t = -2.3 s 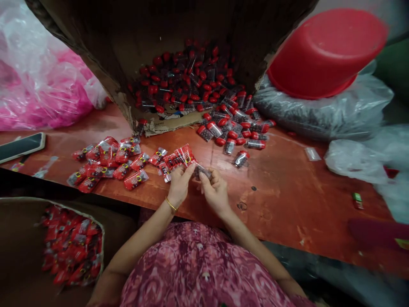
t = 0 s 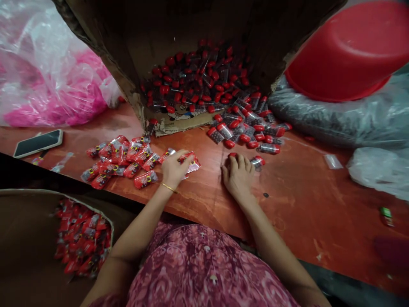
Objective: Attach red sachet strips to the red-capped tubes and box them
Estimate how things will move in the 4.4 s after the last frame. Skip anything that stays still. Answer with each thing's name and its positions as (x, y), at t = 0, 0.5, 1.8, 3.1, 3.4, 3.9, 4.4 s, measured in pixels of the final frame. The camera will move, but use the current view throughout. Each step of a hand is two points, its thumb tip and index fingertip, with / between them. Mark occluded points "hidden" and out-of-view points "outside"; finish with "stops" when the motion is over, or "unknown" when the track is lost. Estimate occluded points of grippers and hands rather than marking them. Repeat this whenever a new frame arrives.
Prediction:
red-capped clear tube: (233, 159) hidden (237, 161) (227, 178) (221, 173) (199, 172) (197, 164)
red printed sachet: hidden hidden (202, 163) (208, 163) (207, 163) (190, 167) (188, 159)
left hand: (190, 155)/(188, 152) (195, 156)/(197, 158) (204, 157)/(200, 163) (219, 171)/(211, 166) (217, 170)/(212, 173) (202, 166)/(199, 169) (203, 166)/(202, 170)
right hand: (224, 165)/(229, 156) (218, 167)/(217, 162) (228, 161)/(230, 163) (222, 180)/(220, 178) (215, 176)/(213, 176) (205, 173)/(207, 172) (199, 171)/(199, 173)

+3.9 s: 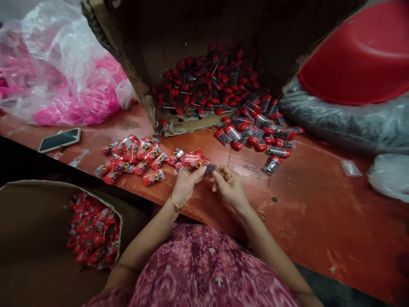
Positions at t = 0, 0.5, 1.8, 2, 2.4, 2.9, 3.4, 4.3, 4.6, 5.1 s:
red-capped clear tube: (206, 170) (201, 163) hidden hidden hidden hidden hidden hidden hidden hidden
red-capped clear tube: (272, 165) (272, 165) (264, 161) (244, 162) (246, 161) (246, 161) (246, 161) (244, 163) (248, 176) (236, 188)
red printed sachet: hidden hidden hidden hidden (203, 154) (220, 162) (221, 167) (213, 163) (215, 166) (217, 170)
left hand: (209, 165)/(206, 169) (210, 165)/(209, 169) (164, 142)/(172, 145) (204, 160)/(202, 155) (209, 154)/(211, 152) (218, 158)/(218, 166) (221, 162)/(219, 165) (212, 156)/(209, 162) (213, 157)/(211, 162) (218, 158)/(214, 165)
right hand: (212, 172)/(213, 172) (206, 170)/(205, 172) (255, 163)/(262, 154) (236, 164)/(242, 156) (223, 160)/(218, 161) (226, 158)/(224, 163) (226, 162)/(222, 168) (238, 165)/(245, 159) (246, 178)/(241, 174) (234, 193)/(229, 190)

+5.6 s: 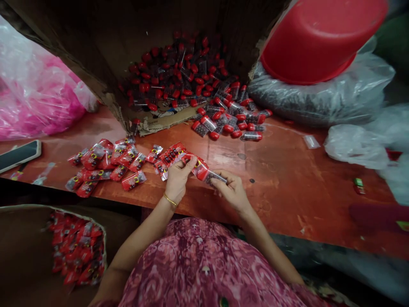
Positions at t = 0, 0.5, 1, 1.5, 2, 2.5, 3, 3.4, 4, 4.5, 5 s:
red-capped clear tube: (210, 175) (204, 168) (200, 170) (190, 163) (182, 163) (185, 164) hidden hidden hidden hidden hidden
red printed sachet: (196, 165) (194, 157) (187, 159) (182, 160) (175, 159) (180, 160) hidden hidden hidden hidden hidden
red-capped clear tube: (215, 133) (215, 133) (215, 133) (215, 133) (215, 133) (215, 133) (215, 132) (217, 151) (218, 152) (218, 152) (217, 159)
red printed sachet: hidden hidden hidden hidden hidden hidden hidden hidden (190, 154) (196, 163) (195, 160)
left hand: (199, 157)/(196, 163) (203, 165)/(197, 160) (199, 163)/(195, 163) (194, 160)/(194, 164) (188, 162)/(192, 166) (190, 162)/(193, 168) (112, 145)/(127, 144) (185, 153)/(182, 147) (195, 157)/(194, 149) (198, 161)/(196, 165) (193, 153)/(191, 158)
right hand: (210, 180)/(207, 177) (207, 171)/(203, 171) (200, 175)/(198, 173) (197, 168)/(198, 167) (188, 170)/(190, 168) (186, 169)/(190, 170) (206, 138)/(210, 132) (210, 157)/(214, 149) (198, 154)/(196, 156) (201, 163)/(197, 170) (222, 158)/(215, 154)

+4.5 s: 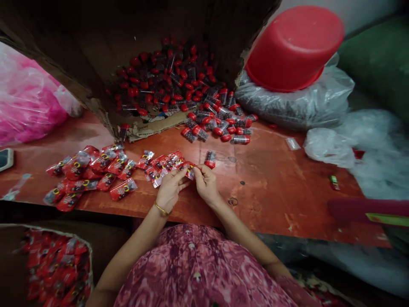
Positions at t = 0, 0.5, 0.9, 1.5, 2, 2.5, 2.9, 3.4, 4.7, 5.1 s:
red-capped clear tube: (210, 160) (209, 164) (211, 174) (200, 180) (196, 174) (189, 173) (190, 174) (188, 171) (196, 165) (125, 149)
red printed sachet: (188, 169) (187, 166) (189, 167) (186, 170) (183, 162) (180, 166) (178, 163) (174, 158) (184, 157) (121, 150)
left hand: (191, 167)/(188, 171) (185, 159)/(183, 164) (186, 160)/(185, 164) (187, 163)/(185, 169) (194, 165)/(189, 165) (180, 162)/(186, 167) (187, 167)/(189, 168) (187, 161)/(189, 162) (195, 159)/(199, 164) (124, 149)/(140, 152)
right hand: (193, 169)/(190, 175) (213, 163)/(207, 159) (215, 180)/(206, 175) (206, 187)/(198, 175) (198, 178)/(198, 164) (190, 179)/(191, 165) (192, 179)/(192, 164) (187, 177)/(188, 163) (193, 172)/(194, 172) (188, 144)/(191, 142)

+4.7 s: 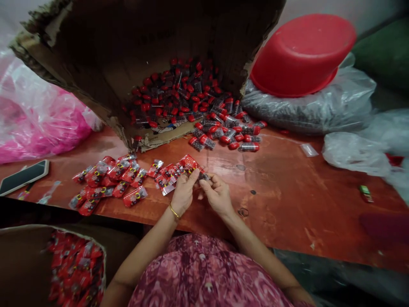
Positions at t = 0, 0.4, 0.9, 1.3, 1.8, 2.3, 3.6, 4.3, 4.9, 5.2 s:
red-capped clear tube: (200, 174) (137, 159) hidden hidden hidden hidden hidden hidden hidden hidden
red printed sachet: (190, 165) (134, 159) hidden hidden hidden hidden hidden hidden hidden hidden
red-capped clear tube: (206, 142) (206, 143) (214, 161) (212, 166) (218, 166) (217, 165) (204, 181) (196, 181) (183, 178) (182, 179)
red printed sachet: hidden hidden (185, 170) (186, 171) (191, 164) (189, 169) (191, 171) (191, 170) (176, 172) (174, 175)
left hand: (201, 168)/(205, 172) (137, 159)/(150, 161) (189, 169)/(186, 164) (185, 170)/(187, 167) (192, 168)/(189, 165) (191, 168)/(188, 171) (201, 174)/(196, 179) (201, 178)/(199, 184) (186, 171)/(187, 172) (185, 173)/(187, 175)
right hand: (199, 180)/(201, 180) (194, 153)/(198, 151) (212, 166)/(211, 157) (207, 171)/(205, 167) (197, 166)/(197, 175) (213, 166)/(212, 163) (204, 180)/(204, 181) (200, 181)/(198, 184) (188, 184)/(191, 181) (187, 182)/(189, 181)

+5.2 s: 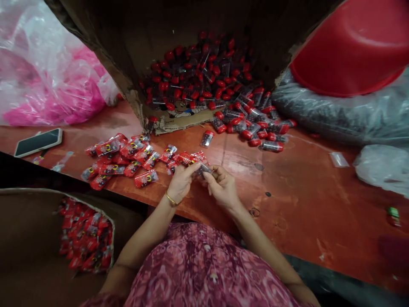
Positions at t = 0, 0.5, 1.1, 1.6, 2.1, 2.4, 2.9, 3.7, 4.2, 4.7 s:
red-capped clear tube: (201, 169) (194, 170) (151, 150) hidden hidden hidden hidden hidden hidden hidden
red printed sachet: (190, 163) (186, 164) (147, 149) hidden hidden hidden hidden hidden hidden hidden
red-capped clear tube: (207, 138) (207, 138) (207, 137) (227, 154) (235, 157) (237, 157) (237, 157) (236, 158) (230, 180) (228, 179)
red printed sachet: hidden hidden hidden (199, 162) (199, 160) (204, 160) (209, 161) (207, 159) (212, 164) (214, 165)
left hand: (204, 163)/(204, 165) (199, 159)/(201, 161) (160, 145)/(167, 144) (137, 131)/(148, 129) (201, 161)/(203, 159) (206, 161)/(209, 157) (217, 163)/(209, 170) (207, 157)/(204, 161) (213, 162)/(210, 167) (216, 165)/(212, 171)
right hand: (204, 172)/(205, 172) (196, 174)/(198, 173) (187, 152)/(194, 146) (224, 162)/(221, 157) (228, 167)/(227, 164) (214, 162)/(214, 161) (216, 162)/(215, 171) (232, 163)/(235, 161) (227, 185)/(226, 179) (224, 183)/(223, 178)

